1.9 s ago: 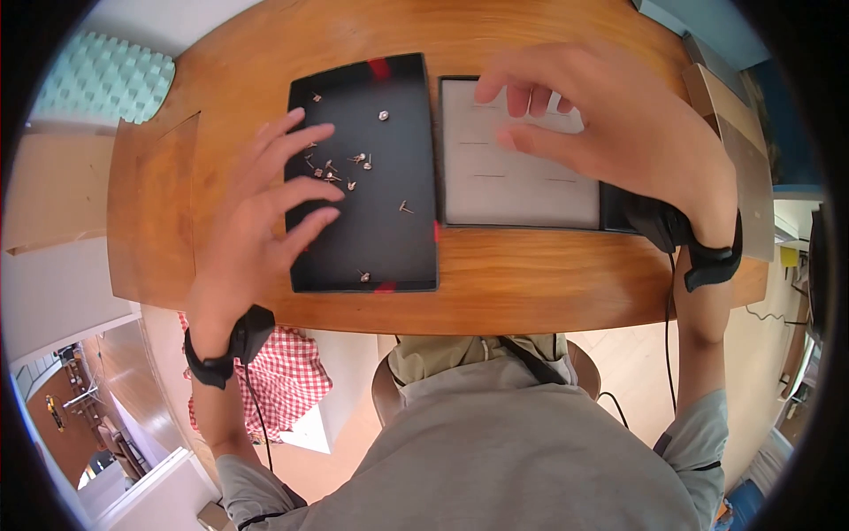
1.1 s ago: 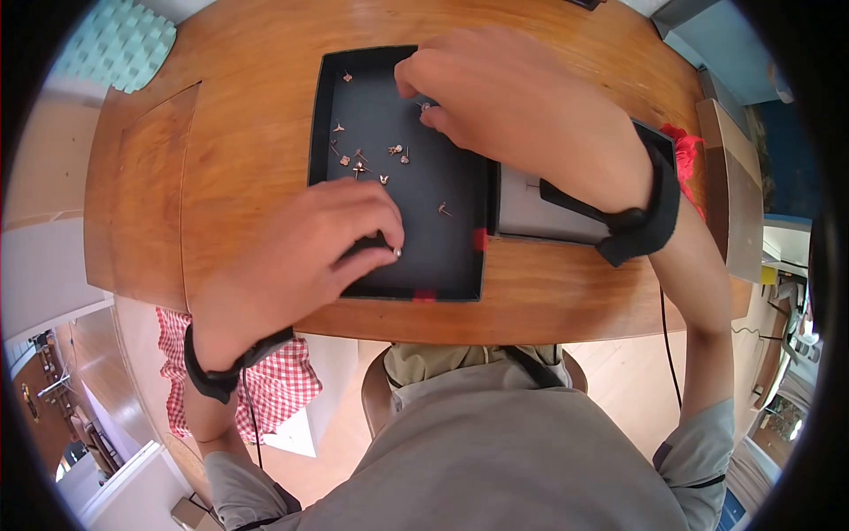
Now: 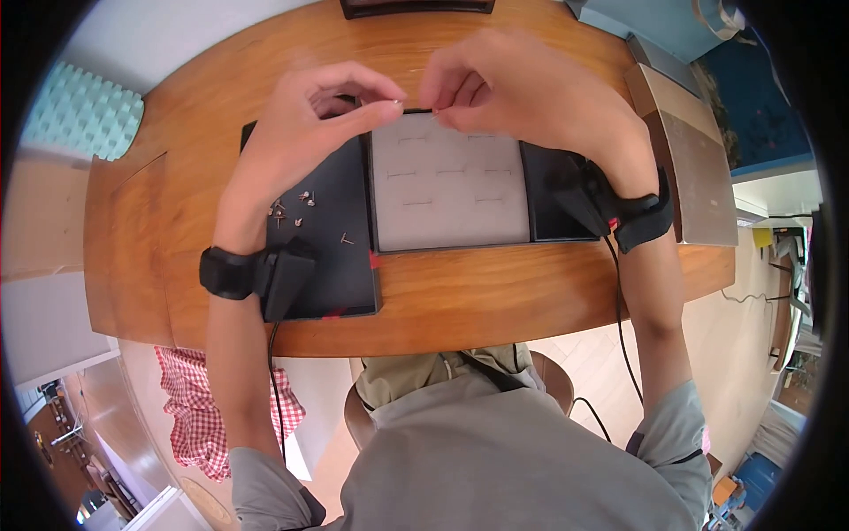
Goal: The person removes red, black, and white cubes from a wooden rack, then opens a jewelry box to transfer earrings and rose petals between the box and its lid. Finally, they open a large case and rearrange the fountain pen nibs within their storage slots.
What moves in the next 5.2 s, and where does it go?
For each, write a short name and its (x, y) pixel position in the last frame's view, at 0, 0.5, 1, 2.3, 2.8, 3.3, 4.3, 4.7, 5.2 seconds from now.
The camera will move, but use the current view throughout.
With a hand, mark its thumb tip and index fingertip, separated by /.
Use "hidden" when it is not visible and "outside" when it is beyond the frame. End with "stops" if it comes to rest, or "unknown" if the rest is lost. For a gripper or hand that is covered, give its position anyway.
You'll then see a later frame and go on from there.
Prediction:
round stud earring: (399, 102) (396, 123) (399, 126) (411, 133) (409, 134) (405, 132) (402, 138) stops
round stud earring: hidden (423, 122) (419, 129) (421, 136) (418, 137) (417, 137) (419, 138) (420, 140) hidden
left hand: (388, 110)/(391, 100) (381, 132)/(385, 123) (380, 134)/(387, 122) (397, 136)/(398, 125) (397, 139)/(391, 130) (394, 132)/(385, 122) (343, 90)/(338, 83) (264, 179)/(263, 170) (285, 202)/(290, 185)
right hand: (453, 100)/(439, 91) (440, 121)/(428, 112) (432, 122)/(424, 111) (436, 115)/(440, 104) (432, 120)/(434, 114) (434, 115)/(434, 101) (428, 116)/(432, 112) (434, 122)/(436, 114) (408, 105)/(433, 103)

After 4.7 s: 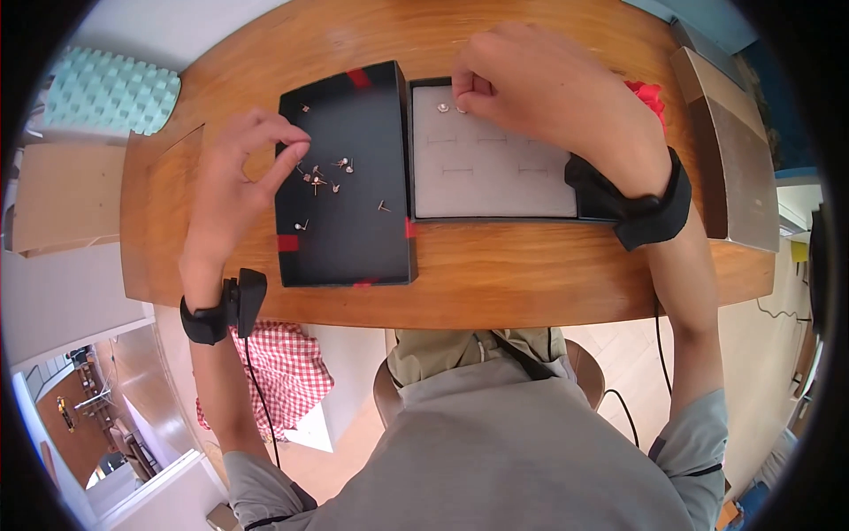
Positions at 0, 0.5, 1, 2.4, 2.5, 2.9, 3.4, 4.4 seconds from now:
pearl stud earring: (344, 162) (344, 162) (342, 162) (396, 126) (391, 129) (398, 116) (408, 98) hidden
left hand: (300, 147)/(298, 137) (321, 169)/(326, 153) (325, 163)/(323, 157) (382, 136)/(390, 128) (377, 137)/(385, 128) (371, 145)/(374, 128) (286, 229)/(290, 217) (428, 126)/(435, 107)
right hand: (474, 91)/(476, 84) (446, 71)/(472, 71) (446, 84)/(453, 77) (411, 134)/(391, 109) (413, 135)/(397, 115) (407, 140)/(397, 131) (417, 88)/(413, 76) (557, 96)/(537, 74)

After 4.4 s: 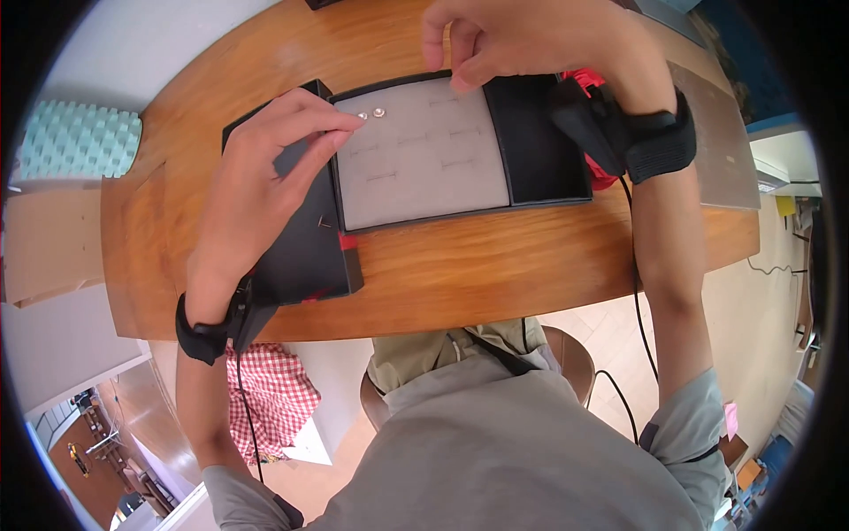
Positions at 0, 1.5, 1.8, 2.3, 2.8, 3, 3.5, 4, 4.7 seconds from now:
left hand: (342, 141)/(347, 120) (399, 91)/(396, 92) (421, 98)/(423, 91) (423, 97)/(417, 91) (429, 91)/(429, 90) (427, 90)/(426, 88) (419, 93)/(414, 89) (422, 94)/(408, 81) (427, 97)/(420, 82)
right hand: (468, 82)/(448, 65) (459, 77)/(458, 62) (471, 81)/(468, 67) (474, 68)/(470, 59) (474, 61)/(466, 53) (473, 68)/(465, 62) (471, 65)/(466, 59) (469, 81)/(472, 63) (445, 86)/(449, 69)

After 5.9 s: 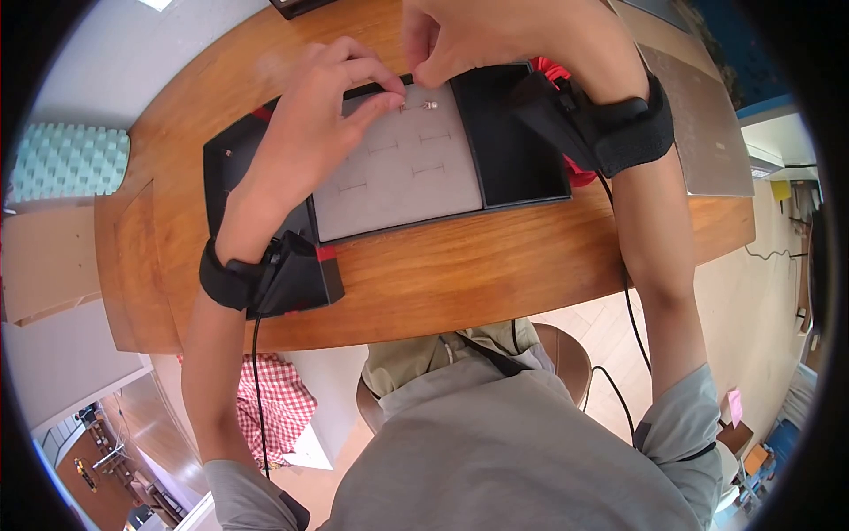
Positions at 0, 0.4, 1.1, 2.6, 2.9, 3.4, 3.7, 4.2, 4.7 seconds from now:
pearl stud earring: (431, 105) (425, 108) hidden hidden (404, 103) hidden hidden hidden hidden
pearl stud earring: (402, 105) (400, 103) (402, 103) hidden (384, 107) hidden hidden hidden hidden
crystal stud earring: hidden hidden hidden (250, 214) hidden hidden hidden hidden (274, 151)
left hand: (392, 102)/(391, 90) (380, 105)/(376, 94) (387, 108)/(388, 94) (205, 208)/(210, 194) (214, 203)/(213, 189) (215, 163)/(214, 146) (217, 164)/(213, 155) (242, 228)/(238, 215) (248, 216)/(244, 211)
right hand: (424, 95)/(424, 70) (440, 92)/(435, 77) (422, 88)/(420, 71) (294, 164)/(277, 157) (253, 216)/(254, 206) (252, 196)/(248, 190) (272, 164)/(268, 159) (279, 137)/(281, 135) (300, 135)/(304, 137)

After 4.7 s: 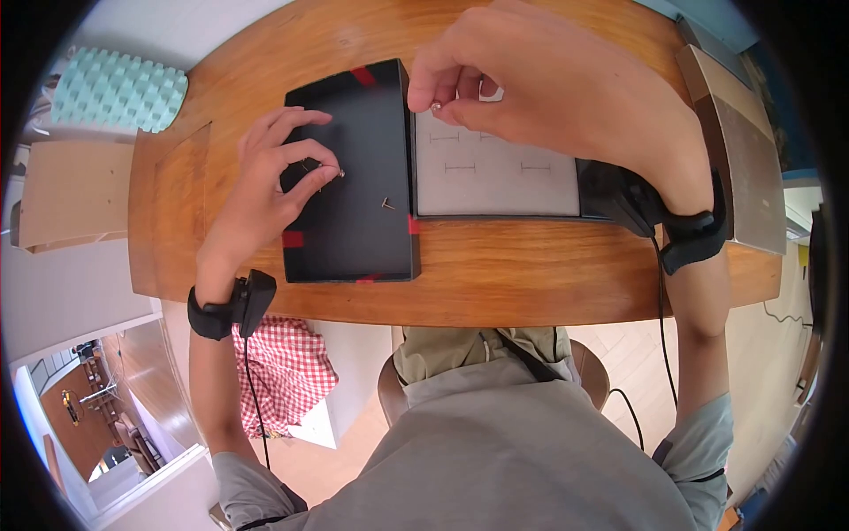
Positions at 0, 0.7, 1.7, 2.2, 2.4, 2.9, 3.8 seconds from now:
crystal stud earring: (436, 106) (437, 122) (439, 90) hidden hidden hidden (459, 131)
small gold stud earring: (341, 173) (345, 148) (330, 146) stops
crystal stud earring: (321, 179) (321, 179) (321, 179) (321, 179) (324, 176) (332, 168) (425, 130)
left hand: (329, 173)/(326, 168) (333, 141)/(333, 158) (300, 145)/(301, 130) (299, 153)/(293, 147) (307, 173)/(303, 165) (319, 172)/(317, 162) (413, 136)/(413, 120)
right hand: (466, 100)/(458, 103) (447, 126)/(453, 126) (457, 91)/(455, 103) (468, 101)/(459, 96) (474, 95)/(461, 88) (473, 100)/(458, 88) (480, 118)/(468, 109)

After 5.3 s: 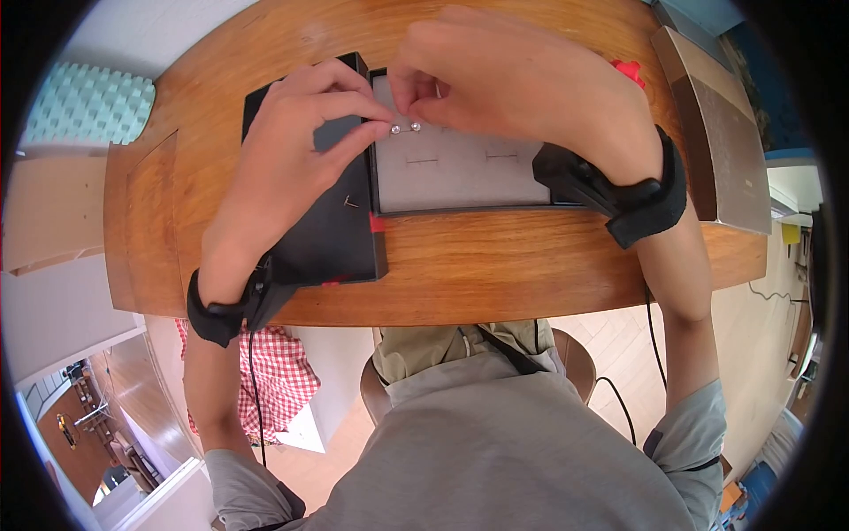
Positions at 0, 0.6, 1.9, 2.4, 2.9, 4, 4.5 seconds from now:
gold bar stud earring: hidden hidden (296, 164) (296, 164) (293, 154) (323, 171) hidden
left hand: (372, 133)/(376, 117) (361, 154)/(381, 130) (275, 180)/(274, 170) (268, 175)/(266, 168) (289, 170)/(286, 145) (324, 187)/(320, 160) (413, 138)/(422, 116)
right hand: (422, 99)/(429, 92) (428, 99)/(425, 89) (347, 179)/(349, 170) (351, 205)/(345, 188) (371, 136)/(348, 133) (411, 97)/(390, 99) (504, 86)/(485, 81)

